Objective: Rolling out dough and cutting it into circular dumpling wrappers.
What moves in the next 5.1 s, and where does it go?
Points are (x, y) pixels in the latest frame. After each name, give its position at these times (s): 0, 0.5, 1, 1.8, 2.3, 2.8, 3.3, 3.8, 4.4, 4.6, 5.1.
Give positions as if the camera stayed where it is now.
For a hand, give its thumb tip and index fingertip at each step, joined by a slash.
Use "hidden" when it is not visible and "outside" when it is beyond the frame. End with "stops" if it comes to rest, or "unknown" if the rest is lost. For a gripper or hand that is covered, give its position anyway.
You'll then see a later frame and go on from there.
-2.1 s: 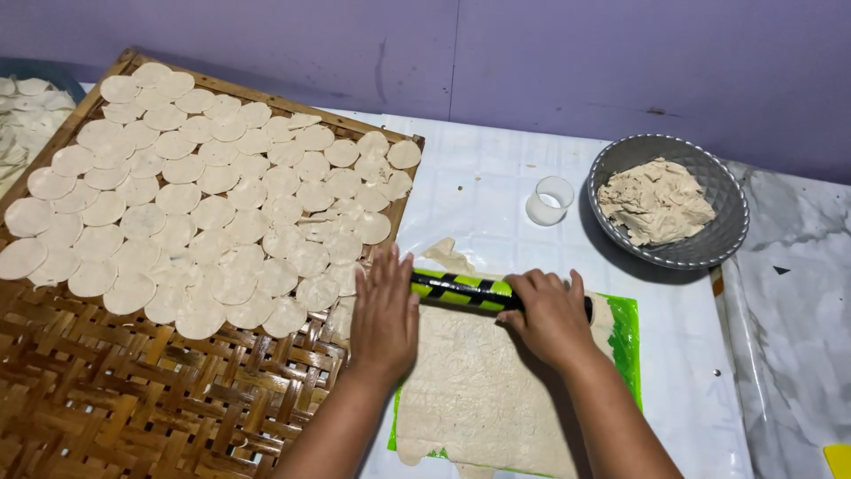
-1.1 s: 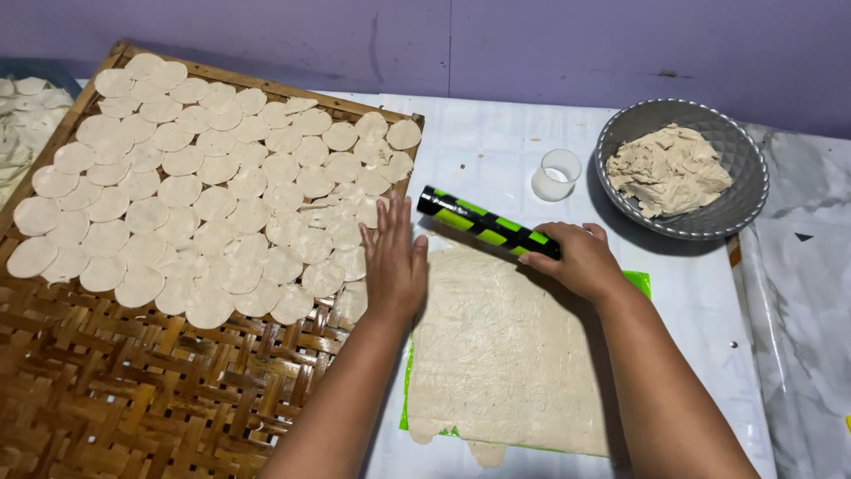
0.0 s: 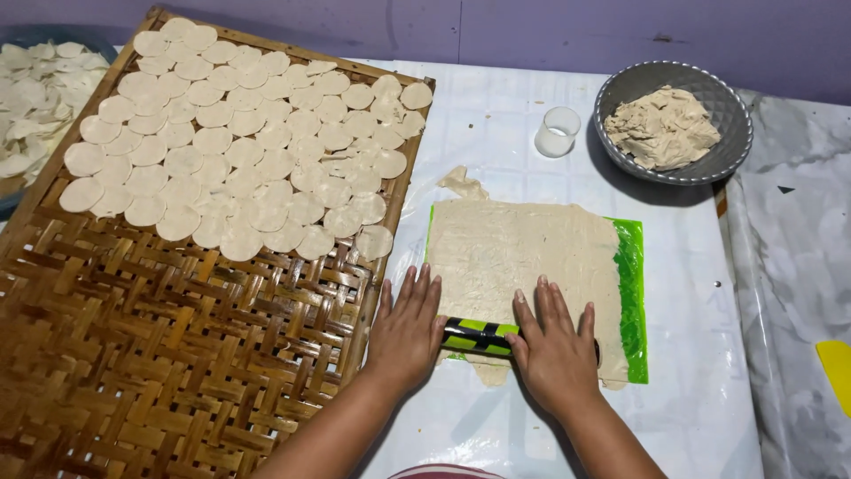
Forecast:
green and black striped rolling pin: (497, 339) (491, 397) (672, 326) (706, 264) stops
yellow plastic spatula: (838, 377) (838, 377) (838, 377) (838, 377) (818, 381) (627, 249) (482, 202) (569, 213) (606, 211) (589, 208) (520, 196)
left hand: (441, 318)/(433, 278) (432, 399)/(426, 350) (414, 335)/(402, 294) (423, 335)/(406, 300) stops
right hand: (509, 334)/(518, 294) (522, 423)/(514, 370) (655, 382)/(710, 348) (747, 322)/(787, 300) (808, 398)/(834, 404) (644, 273)/(650, 265) (497, 208)/(497, 206) (582, 220)/(577, 216) (613, 206)/(626, 209) (594, 205)/(604, 206) (524, 190)/(537, 195)

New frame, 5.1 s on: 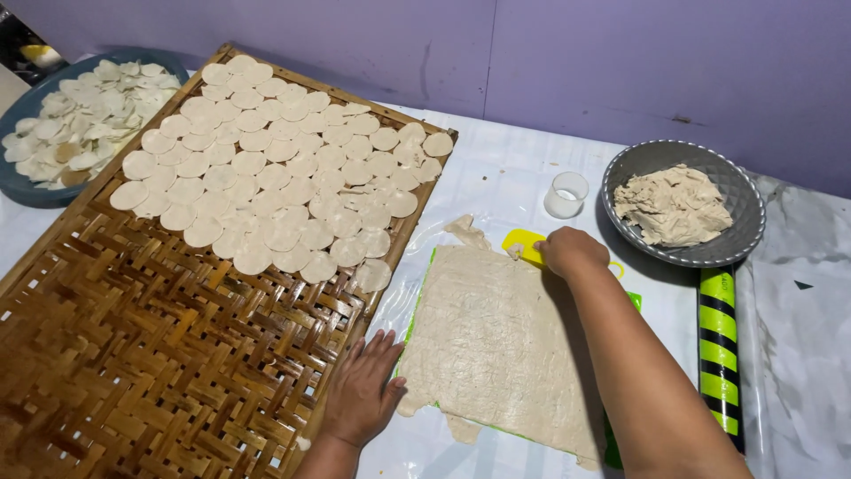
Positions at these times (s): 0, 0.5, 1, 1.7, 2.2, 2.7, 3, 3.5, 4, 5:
green and black striped rolling pin: (719, 357) (719, 357) (719, 357) (719, 357) (719, 357) (719, 357) (719, 357) (719, 357) (719, 357) (591, 392)
yellow plastic spatula: (535, 250) (488, 234) (657, 376) (649, 415) (623, 422) (625, 372) (637, 401) (710, 405) outside outside
left hand: (405, 374)/(400, 342) (403, 373)/(398, 340) (406, 374)/(403, 343) (407, 369)/(404, 341) (406, 369)/(404, 343) (404, 369)/(404, 344) (405, 370)/(404, 344) (402, 368)/(402, 343) (403, 367)/(403, 342) (546, 403)/(552, 358)
right hand: (536, 245)/(550, 251) (490, 233)/(496, 243) (658, 380)/(657, 393) (647, 455)/(659, 418) (651, 473)/(636, 426) (640, 426)/(629, 384) (659, 434)/(644, 414) (728, 469)/(718, 425) (815, 478)/(850, 472) (645, 443)/(658, 399)

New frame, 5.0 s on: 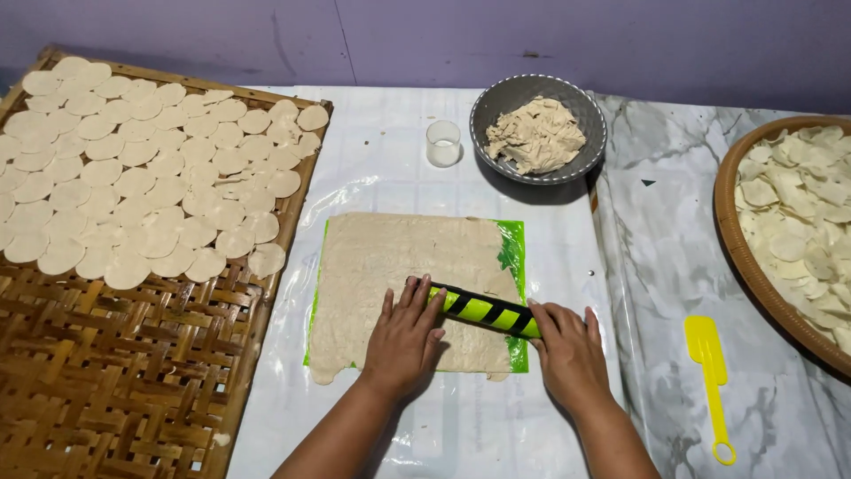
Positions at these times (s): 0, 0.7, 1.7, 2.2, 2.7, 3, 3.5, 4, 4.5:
green and black striped rolling pin: (487, 311) (493, 275) (489, 323) (483, 371) (485, 294) (485, 265) (489, 258) (476, 226) (479, 241)
left hand: (441, 328)/(439, 288) (450, 241)/(442, 217) (452, 298)/(441, 259) (421, 372)/(430, 338) (442, 296)/(430, 259) (440, 224)/(427, 198) (447, 251)/(442, 214) (472, 226)/(445, 190) (457, 250)/(448, 215)
right hand: (530, 339)/(533, 300) (519, 236)/(531, 208) (521, 296)/(528, 264) (533, 395)/(526, 347) (508, 302)/(534, 263) (514, 224)/(529, 207) (511, 268)/(524, 241) (500, 214)/(514, 197) (518, 253)/(522, 223)

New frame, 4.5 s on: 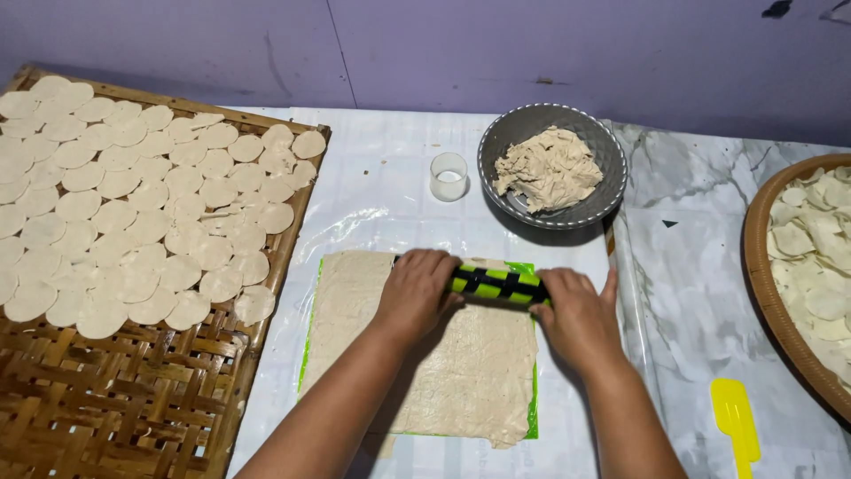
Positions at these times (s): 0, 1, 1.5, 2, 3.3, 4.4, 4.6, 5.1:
green and black striped rolling pin: (492, 283) (490, 259) (492, 266) (476, 362) (427, 333) stops
yellow plastic spatula: (738, 434) (738, 434) (738, 434) (738, 434) (687, 429) (388, 435) (438, 448) (375, 434)
left hand: (467, 299)/(458, 259) (464, 218)/(447, 191) (404, 268)/(405, 245) (435, 334)/(414, 286) (342, 362)/(324, 330) (258, 450)/(266, 445) (259, 452)/(273, 448) (261, 454)/(281, 447)
right hand: (535, 306)/(540, 272) (518, 277)/(537, 247) (541, 313)/(553, 286) (503, 352)/(520, 314) (681, 457)/(702, 446) (400, 456)/(389, 441) (449, 467)/(448, 455) (374, 442)/(401, 439)

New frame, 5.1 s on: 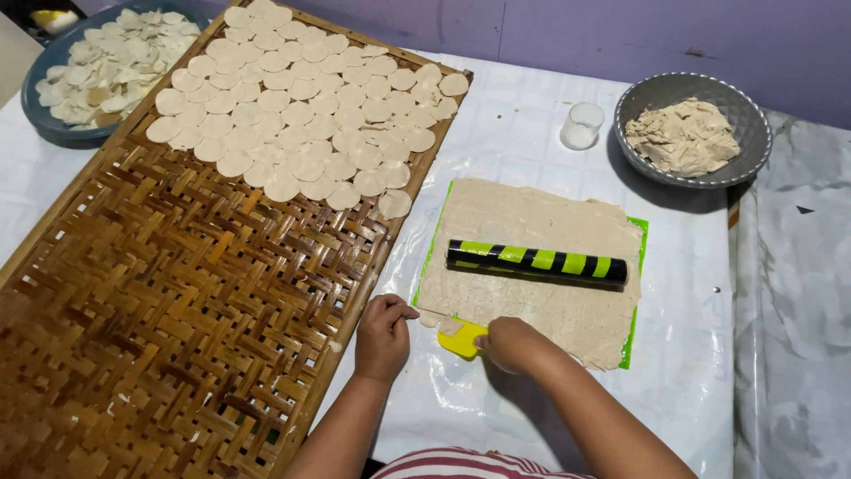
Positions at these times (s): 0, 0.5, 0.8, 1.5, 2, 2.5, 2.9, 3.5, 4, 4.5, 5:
green and black striped rolling pin: (536, 262) (536, 262) (536, 262) (536, 262) (536, 262) (553, 272) (612, 244) (616, 237) (615, 217) (627, 203) (607, 219)
yellow plastic spatula: (473, 342) (467, 337) (591, 294) (685, 284) outside (850, 372) stops
left hand: (397, 315)/(413, 314) (395, 312)/(398, 294) (402, 311)/(399, 291) (403, 313)/(400, 290) (457, 274)/(459, 251) (520, 277)/(528, 243) (588, 238)/(587, 204) (589, 203)/(578, 171) (586, 177)/(573, 156) (575, 171)/(579, 145) (573, 196)/(568, 175)
right hand: (477, 341)/(498, 348) (474, 336)/(487, 348) (593, 306)/(594, 319) (707, 308)/(689, 275) (805, 366)/(843, 344) (610, 296)/(595, 258) (648, 268)/(669, 235) (646, 229)/(679, 213) (650, 199)/(677, 194) (661, 237)/(680, 205) (632, 218)/(667, 202)

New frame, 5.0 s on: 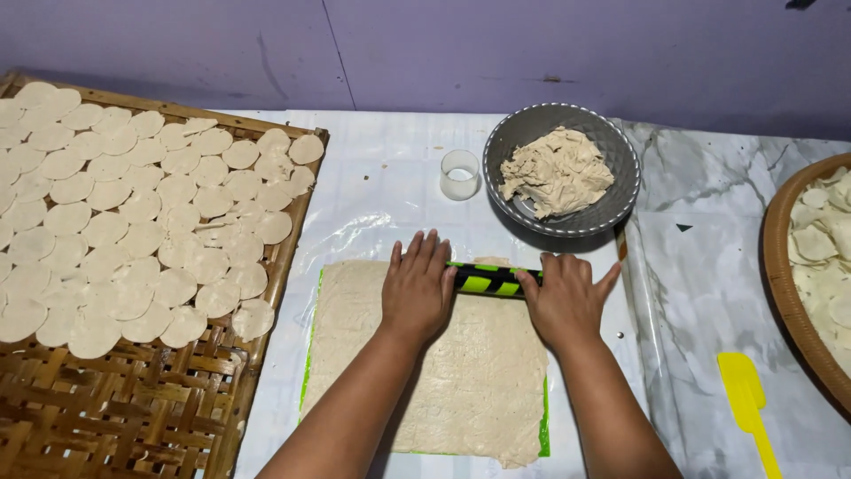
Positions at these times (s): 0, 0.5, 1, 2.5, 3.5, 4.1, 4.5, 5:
green and black striped rolling pin: (495, 281) (487, 260) (593, 325) (607, 317) stops
clear plastic ring cutter: (460, 174) (460, 174) (460, 174) (425, 321) (291, 452) (287, 452) hidden hidden
left hand: (451, 269)/(444, 242) (410, 278)/(390, 236) (326, 362)/(303, 321) (299, 366)/(299, 337) (273, 368)/(293, 344) (334, 452)/(310, 391) (320, 431)/(305, 379) (318, 430)/(302, 379)
right hand: (519, 277)/(550, 251) (524, 294)/(543, 260) (591, 385)/(624, 386) (436, 331)/(441, 326) (325, 456)/(331, 443) (316, 441)/(320, 418) (287, 412)/(291, 398) (287, 413)/(289, 399)

